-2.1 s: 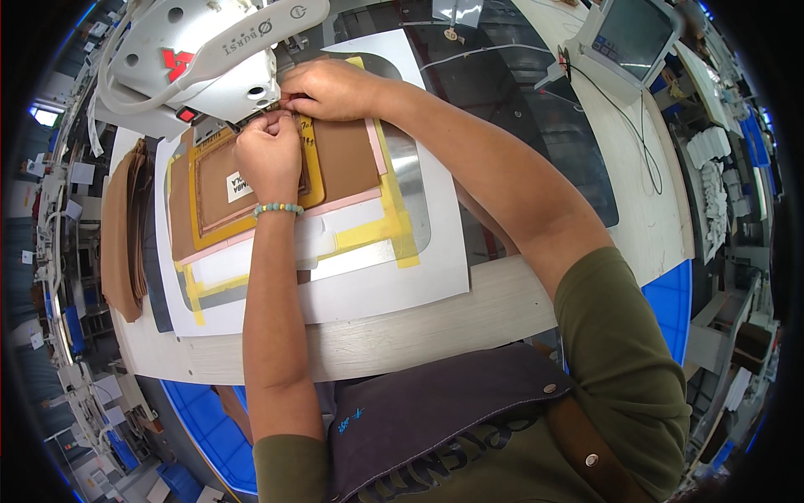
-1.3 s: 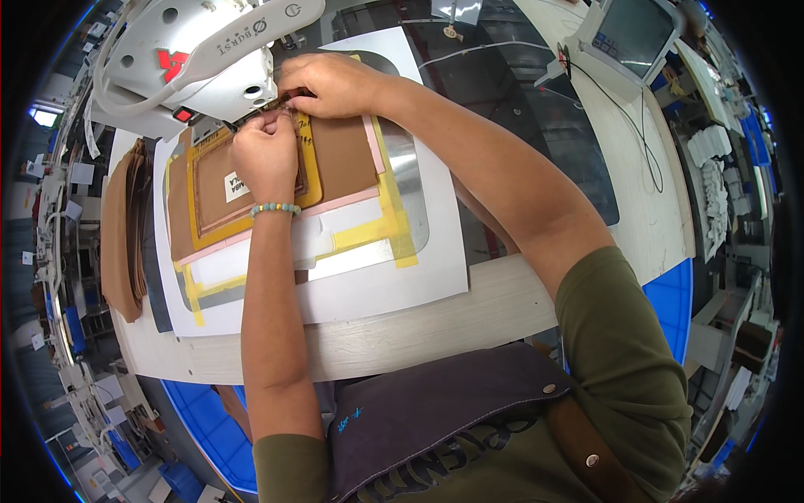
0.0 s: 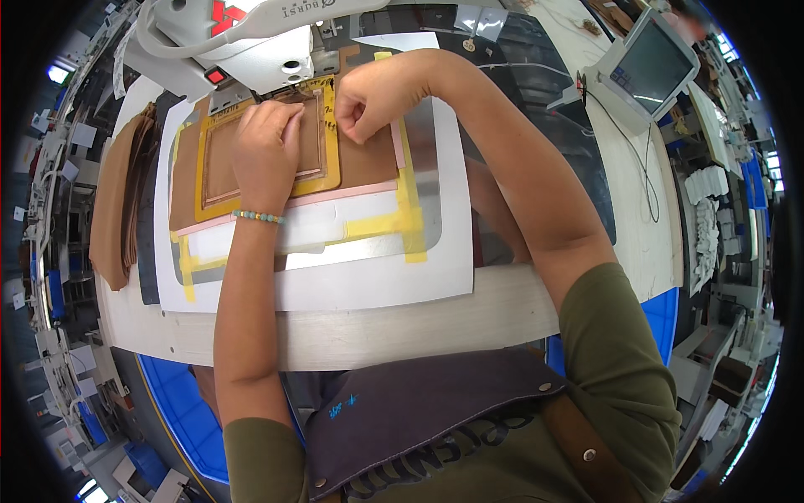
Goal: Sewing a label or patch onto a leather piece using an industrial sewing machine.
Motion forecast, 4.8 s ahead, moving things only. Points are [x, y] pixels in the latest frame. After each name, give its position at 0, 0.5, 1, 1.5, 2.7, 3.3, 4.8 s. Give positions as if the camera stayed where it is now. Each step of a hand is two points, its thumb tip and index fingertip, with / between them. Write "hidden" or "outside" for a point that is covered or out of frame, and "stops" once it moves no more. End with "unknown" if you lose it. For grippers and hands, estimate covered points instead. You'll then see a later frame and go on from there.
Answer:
right hand: [365, 136]/[371, 137] [336, 125]/[334, 122] [321, 85]/[316, 83] [309, 86]/[312, 78] [324, 88]/[318, 85] [318, 93]/[313, 86] [318, 92]/[315, 86]

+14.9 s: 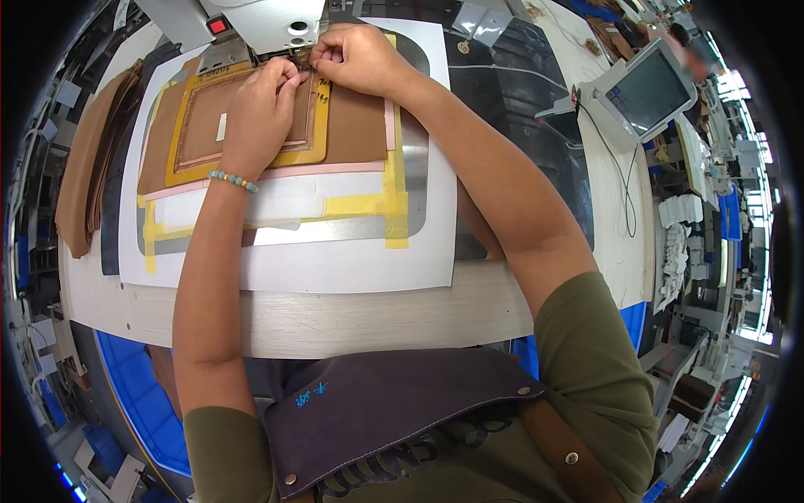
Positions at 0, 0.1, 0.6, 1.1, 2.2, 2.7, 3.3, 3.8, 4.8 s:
red and black pliers: [575, 97] [575, 97] [575, 97] [575, 97] [575, 101] [584, 119] [367, 78] [452, 44] [643, 141]
left hand: [296, 78]/[290, 78] [296, 77]/[291, 77] [297, 78]/[292, 78] [297, 79]/[293, 76] [272, 107]/[274, 99] [280, 119]/[282, 115] [294, 113]/[295, 109] [223, 102]/[226, 101] [120, 183]/[117, 178]
right hand: [318, 65]/[315, 59] [319, 64]/[318, 58] [317, 65]/[318, 60] [323, 64]/[321, 66] [576, 102]/[575, 101] [589, 129]/[586, 126] [371, 99]/[381, 84] [432, 61]/[446, 66] [632, 142]/[635, 142]

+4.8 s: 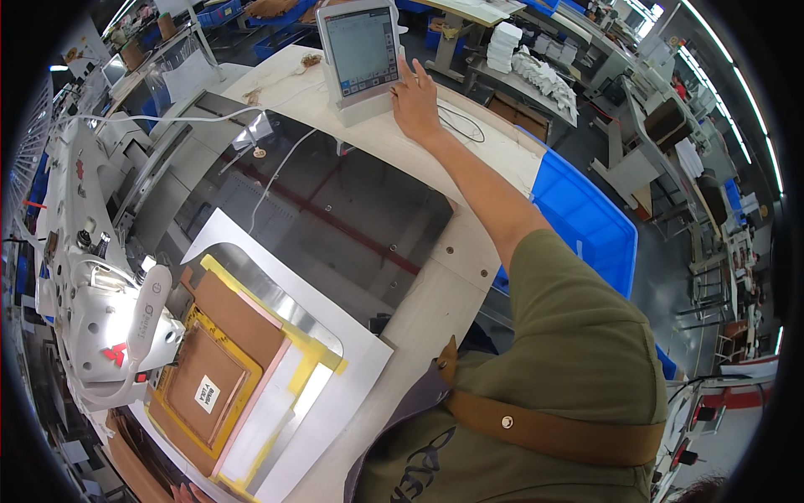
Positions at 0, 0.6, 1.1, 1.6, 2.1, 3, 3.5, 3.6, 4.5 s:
red and black pliers: [396, 88] [400, 66] [391, 73] [378, 81] [367, 91] [339, 108] [270, 240] [256, 277] hidden
left hand: [191, 484]/[185, 483] [206, 463]/[191, 454] [216, 434]/[198, 420] [224, 430]/[210, 411] [219, 425]/[206, 405] [207, 461]/[193, 444] [210, 454]/[194, 439] [209, 447]/[192, 432] [217, 434]/[205, 418]
right hand: [392, 97]/[395, 94] [395, 67]/[399, 60] [386, 74]/[391, 65] [374, 82]/[378, 71] [362, 93]/[366, 81] [334, 109]/[338, 94] [267, 245]/[279, 236] [252, 284]/[258, 275] [168, 393]/[165, 392]

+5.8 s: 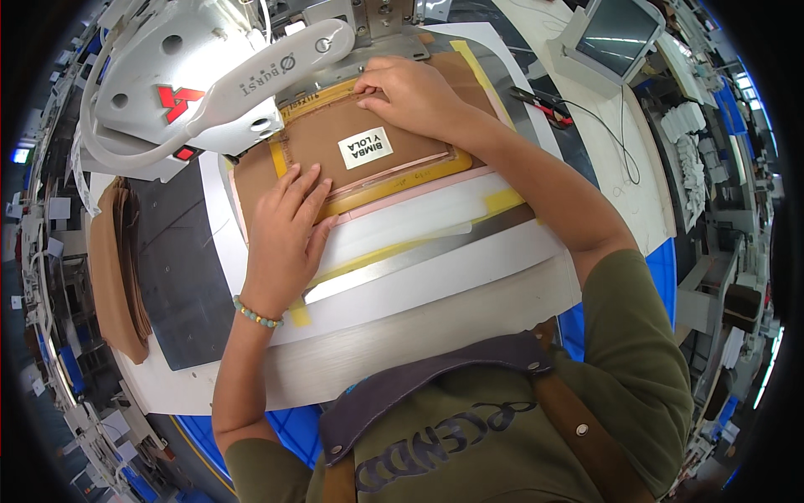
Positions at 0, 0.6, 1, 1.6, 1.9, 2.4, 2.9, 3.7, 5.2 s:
left hand: [328, 219]/[326, 183] [322, 228]/[320, 190] [328, 225]/[323, 184] [312, 231]/[310, 190] [327, 223]/[327, 182] [333, 223]/[332, 179] [321, 213]/[320, 173] [298, 208]/[299, 170] [315, 190]/[316, 148]
right hand: [364, 101]/[365, 97] [369, 74]/[378, 72] [355, 100]/[362, 95] [544, 31]/[557, 23] [603, 52]/[615, 56] [607, 45]/[617, 49] [579, 45]/[583, 34] [585, 45]/[609, 47] [431, 134]/[403, 113]

